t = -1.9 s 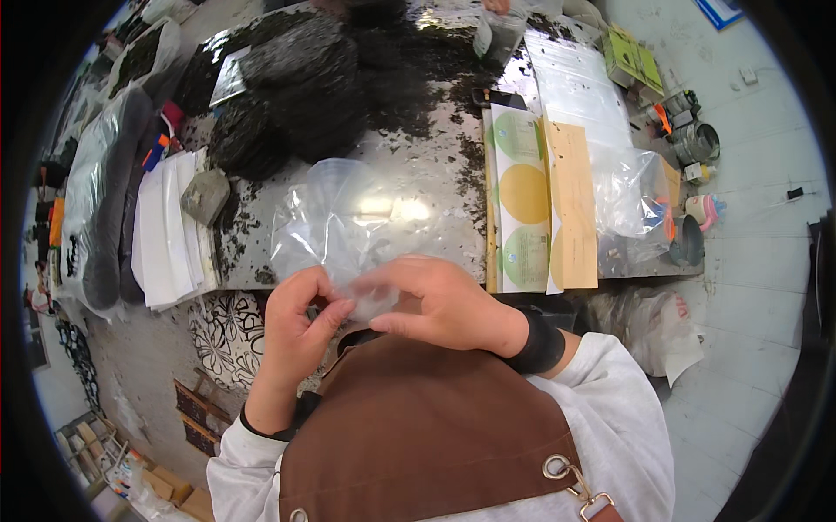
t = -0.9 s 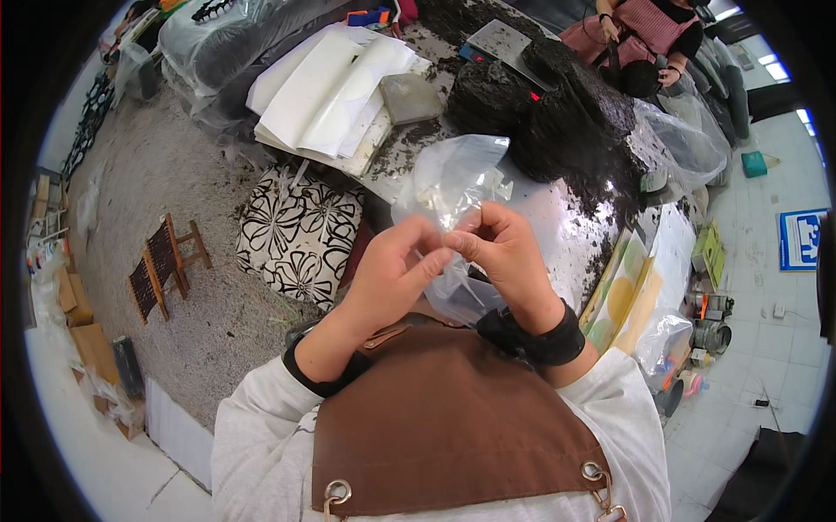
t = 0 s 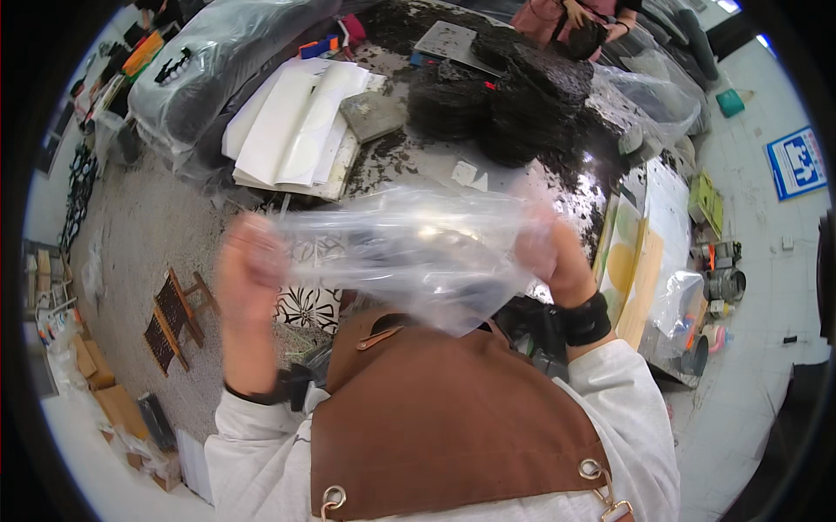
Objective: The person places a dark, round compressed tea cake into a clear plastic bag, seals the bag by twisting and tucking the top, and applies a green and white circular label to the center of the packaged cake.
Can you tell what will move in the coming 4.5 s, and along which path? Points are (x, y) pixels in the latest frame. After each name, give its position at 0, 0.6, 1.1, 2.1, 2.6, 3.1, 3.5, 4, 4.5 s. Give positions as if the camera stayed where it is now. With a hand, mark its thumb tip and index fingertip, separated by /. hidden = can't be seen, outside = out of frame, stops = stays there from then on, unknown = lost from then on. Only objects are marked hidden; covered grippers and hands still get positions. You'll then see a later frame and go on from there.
clear plastic bag: (411, 251) (453, 191) (327, 166) (429, 184) (414, 163) (421, 172) (433, 173) (418, 176) (445, 153)
stack of dark round cakes: (549, 78) (549, 78) (549, 78) (545, 161) (538, 197) (541, 202) (545, 205) (552, 211) (574, 205)
stack of dark round cakes: (529, 115) (529, 115) (529, 115) (514, 144) hidden hidden hidden hidden (546, 189)
stack of dark round cakes: (512, 146) (512, 146) (512, 146) (498, 156) hidden hidden hidden hidden (540, 175)
stack of dark round cakes: (447, 98) (447, 98) (447, 98) (457, 132) (453, 142) stops
left hand: (267, 235)/(270, 228) (418, 148)/(449, 122) (181, 95)/(191, 107) (448, 156)/(441, 131) (404, 134)/(396, 114) (526, 205)/(484, 175) (539, 200)/(515, 186) (516, 198)/(494, 192) (384, 111)/(401, 118)
right hand: (527, 246)/(517, 236) (451, 255)/(437, 251) (523, 62)/(527, 36) (568, 142)/(572, 129) (572, 172)/(562, 149) (574, 164)/(565, 159) (578, 170)/(575, 163) (588, 181)/(567, 174) (608, 188)/(593, 193)

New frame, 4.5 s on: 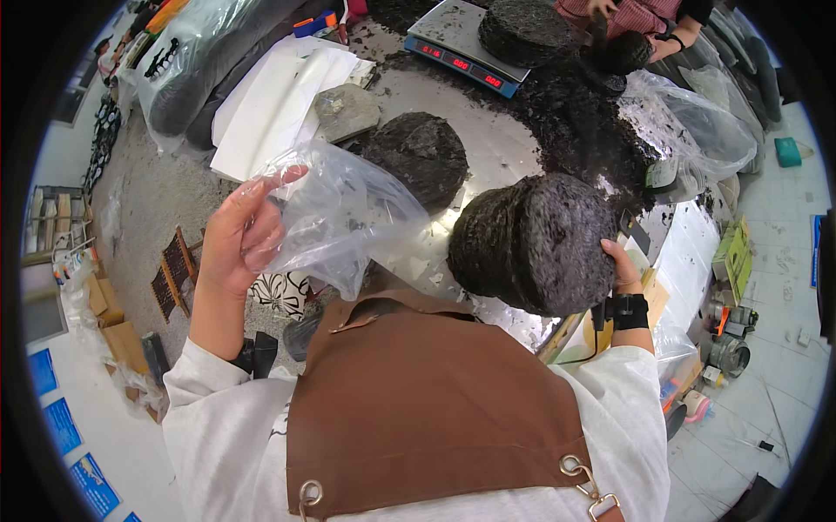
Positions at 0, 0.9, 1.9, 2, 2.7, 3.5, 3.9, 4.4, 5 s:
clear plastic bag: (340, 215) (225, 267) (245, 209) (234, 212) (150, 270) (154, 301) (164, 278) (168, 261) (236, 239)
stack of dark round cakes: (562, 244) (303, 187) (277, 199) (262, 209) (225, 236) (284, 267) (307, 259) (277, 261) (235, 242)
left hand: (257, 181)/(295, 171) (176, 222)/(198, 188) (236, 251)/(271, 246) (225, 248)/(263, 239) (147, 273)/(163, 250) (143, 343)/(163, 343) (152, 283)/(168, 283) (147, 239)/(159, 236) (160, 203)/(178, 181)
right hand: (604, 239)/(587, 237) (328, 284)/(380, 193) (301, 220)/(311, 195) (297, 247)/(294, 209) (241, 253)/(238, 224) (263, 236)/(259, 229) (276, 247)/(274, 240) (274, 263)/(275, 257) (560, 227)/(596, 201)

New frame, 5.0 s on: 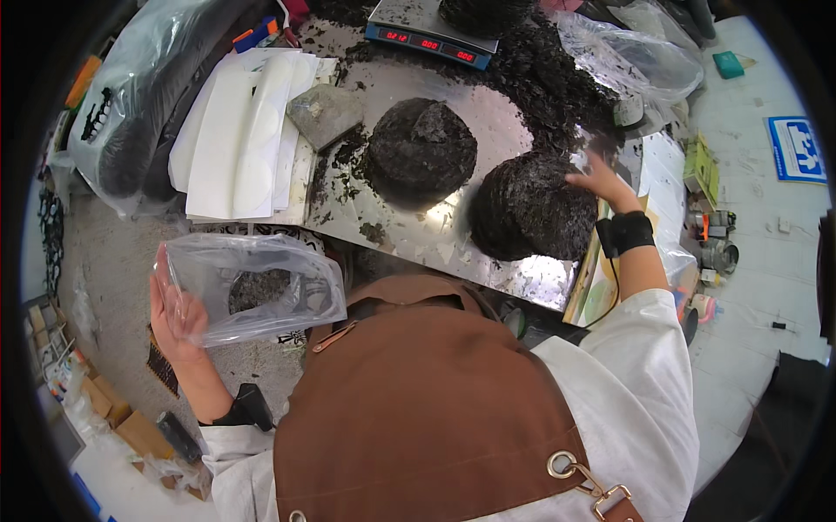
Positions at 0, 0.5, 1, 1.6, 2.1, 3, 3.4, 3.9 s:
clear plastic bag: (255, 287) (280, 288) (310, 273) (250, 285) (210, 286) (208, 344) (202, 330) (149, 340)
stack of dark round cakes: (259, 290) (270, 288) (264, 284) (257, 280) (219, 327) hidden hidden hidden
stack of dark round cakes: (546, 205) (546, 205) (506, 195) (497, 218) (446, 82) (167, 379) (188, 331) (215, 284)
left hand: (151, 278)/(163, 245) (182, 270)/(197, 246) (323, 240)/(328, 249) (158, 295)/(174, 276) (148, 284)/(162, 261) (158, 343)/(164, 317) (171, 319)/(184, 290) (131, 369)/(137, 323)
right hand: (567, 180)/(585, 148) (561, 193)/(562, 158) (521, 185)/(516, 161) (540, 198)/(528, 194) (548, 117)/(531, 96) (239, 301)/(187, 296) (226, 329)/(230, 320) (246, 342)/(241, 340)

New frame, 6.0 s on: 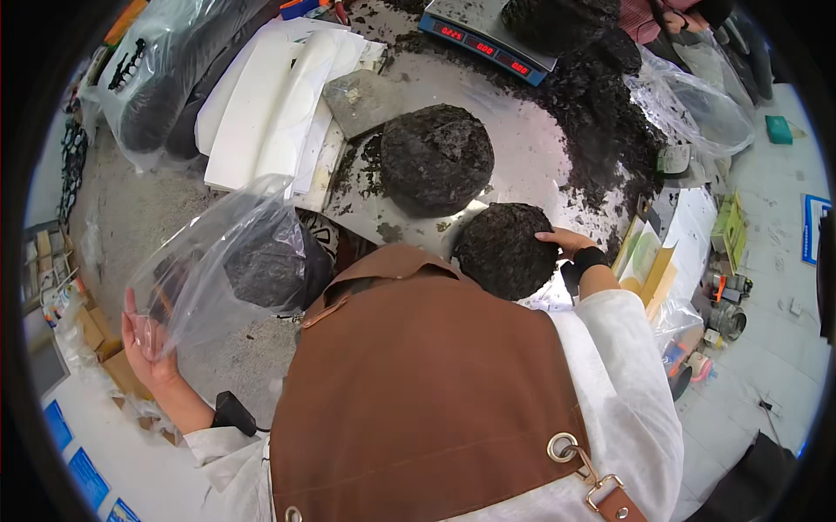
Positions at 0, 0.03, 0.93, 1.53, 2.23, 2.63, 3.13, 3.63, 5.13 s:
clear plastic bag: (229, 268) (228, 269) (235, 274) (202, 276) (203, 308) (194, 308) (194, 315) (162, 320) (224, 293)
stack of dark round cakes: (268, 268) (267, 269) (273, 269) (215, 304) hidden hidden hidden hidden hidden
stack of dark round cakes: (506, 251) (505, 250) (520, 221) (204, 43) (225, 281) (243, 267) (261, 254) (262, 250) (258, 272)
left hand: (123, 315)/(131, 287) (123, 316)/(132, 288) (124, 300)/(137, 280) (125, 277)/(139, 245) (168, 318)/(172, 297) (149, 298)/(167, 267) (155, 315)/(170, 289) (107, 320)/(119, 281) (109, 346)/(119, 320)
right hand: (534, 235)/(531, 231) (535, 236)/(531, 232) (540, 252)/(566, 203) (552, 103)/(462, 58) (255, 276)/(204, 234) (241, 285)/(220, 272) (238, 245)/(247, 236) (270, 278)/(249, 265) (503, 135)/(533, 149)

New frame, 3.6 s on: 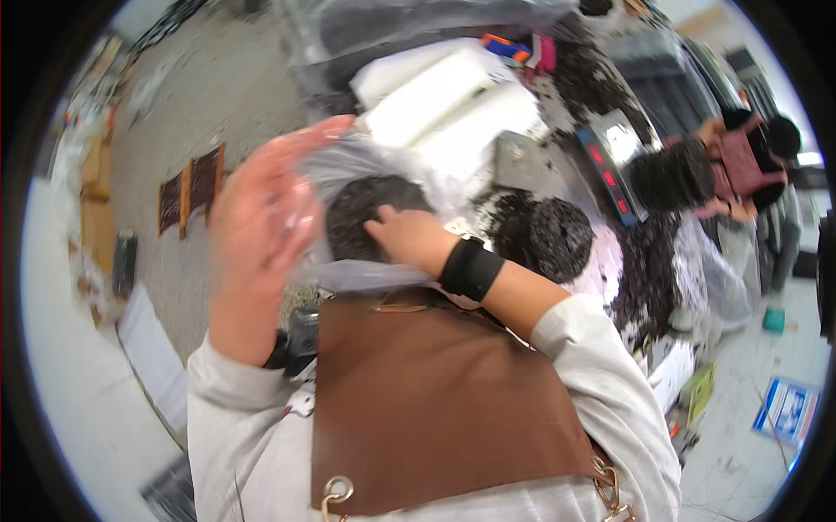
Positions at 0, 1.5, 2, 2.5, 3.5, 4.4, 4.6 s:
clear plastic bag: (366, 209) (352, 233) (348, 233) (358, 224) (405, 204) (354, 212) (366, 227)
stack of dark round cakes: (376, 219) (383, 225) (379, 220) (378, 219) (399, 218) (376, 231) (372, 234)
stack of dark round cakes: (555, 239) (555, 239) (557, 222) (571, 233) (568, 84) (375, 293) (385, 356)
left hand: (275, 141)/(332, 124) (189, 174)/(223, 160) (179, 190)/(211, 174) (184, 185)/(217, 169) (312, 123)/(351, 123) (266, 227)/(293, 207) (293, 261)/(306, 243)
right hand: (392, 249)/(376, 224) (592, 246)/(598, 266) (555, 230)/(574, 249) (573, 236)/(594, 244) (637, 84)/(623, 70) (459, 274)/(494, 249) (475, 325)/(483, 322)

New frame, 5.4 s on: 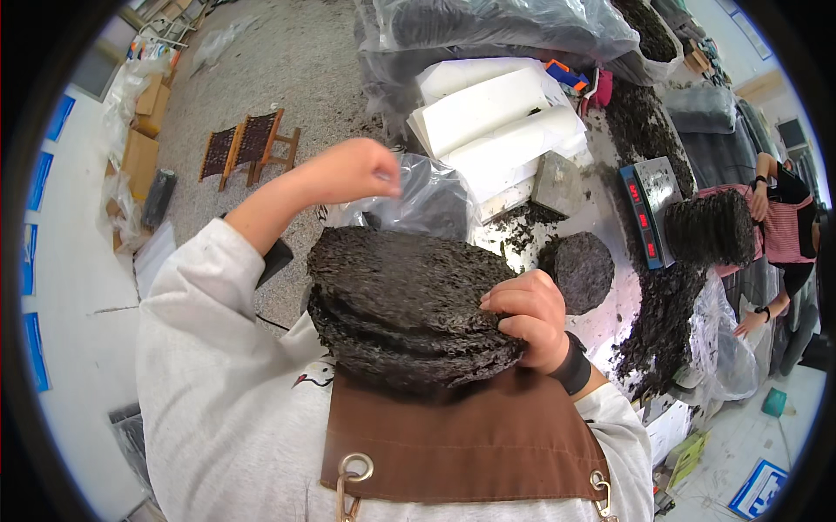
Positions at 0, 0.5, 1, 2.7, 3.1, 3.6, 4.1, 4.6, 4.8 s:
clear plastic bag: (415, 202) (414, 204) (395, 224) (401, 189) (403, 202) (384, 220) (386, 210) (391, 192) (398, 185)
stack of dark round cakes: (411, 309) (445, 274) (428, 211) (402, 181) (403, 203) (400, 221) (401, 210) (404, 194) (407, 186)
stack of dark round cakes: (576, 271) (576, 271) (576, 271) (576, 271) (576, 271) (578, 267) (606, 258) (622, 245) (576, 252)
left hand: (397, 191)/(387, 184) (352, 210)/(359, 199) (400, 111)/(412, 116) (286, 111)/(300, 96) (229, 68)/(253, 77) (246, 69)/(265, 83) (248, 64)/(268, 74) (260, 64)/(277, 76) (264, 60)/(284, 74)
right hand: (493, 331)/(501, 324) (498, 303)/(512, 278) (440, 199)/(445, 156) (522, 208)/(544, 200) (617, 260)/(645, 256) (577, 285)/(573, 292) (579, 271)/(594, 240) (610, 265)/(633, 246) (580, 265)/(610, 248)

